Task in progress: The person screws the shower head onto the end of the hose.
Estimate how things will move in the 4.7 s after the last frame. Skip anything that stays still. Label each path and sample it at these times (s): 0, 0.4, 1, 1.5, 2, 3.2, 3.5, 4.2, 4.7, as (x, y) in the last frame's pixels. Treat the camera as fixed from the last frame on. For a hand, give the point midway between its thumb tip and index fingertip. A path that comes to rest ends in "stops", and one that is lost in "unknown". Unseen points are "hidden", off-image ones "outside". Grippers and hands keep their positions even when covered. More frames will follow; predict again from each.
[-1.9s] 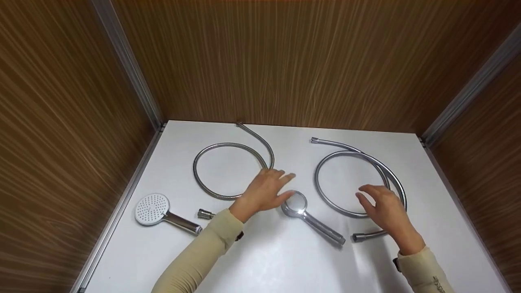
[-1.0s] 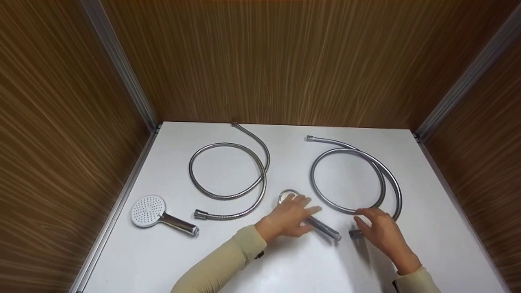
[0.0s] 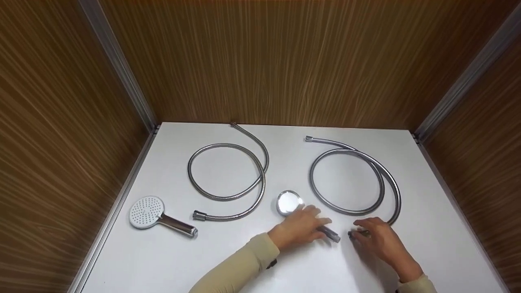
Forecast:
chrome shower head: (304, 216) (304, 215) (303, 216) (303, 216) (302, 215) (298, 209) stops
left hand: (333, 227) (333, 228) (332, 230) (332, 228) (333, 225) (329, 218) (330, 216) stops
right hand: (358, 226) (356, 230) (357, 232) (356, 231) (356, 226) (346, 217) (344, 216) stops

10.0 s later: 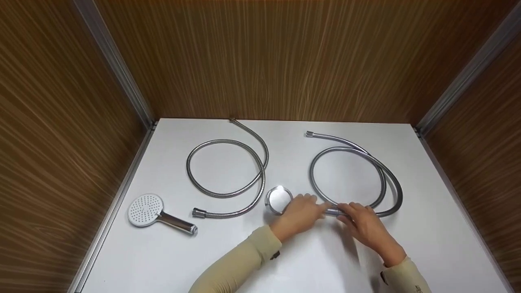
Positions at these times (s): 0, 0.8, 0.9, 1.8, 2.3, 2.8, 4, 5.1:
chrome shower head: (298, 205) (298, 206) (297, 206) (297, 206) (298, 207) (298, 211) (299, 221) (298, 222)
left hand: (332, 210) (332, 210) (332, 210) (331, 211) (331, 211) (331, 213) (329, 219) (320, 212)
right hand: (342, 211) (341, 213) (342, 214) (341, 213) (342, 216) (341, 217) (340, 224) (327, 216)

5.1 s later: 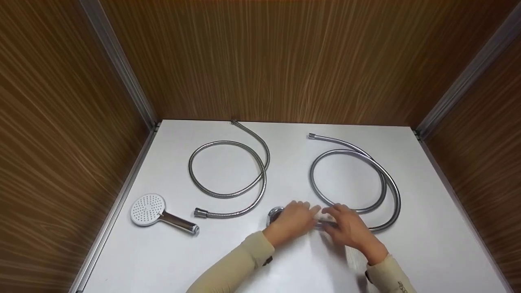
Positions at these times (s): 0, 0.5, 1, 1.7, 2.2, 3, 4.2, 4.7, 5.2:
left hand: (321, 213) (301, 205) (280, 201) (258, 199) (241, 199) (215, 203) (192, 218) (191, 222) (196, 220)
right hand: (328, 216) (307, 210) (284, 210) (268, 210) (256, 207) (240, 210) (230, 214) (226, 217) (216, 214)

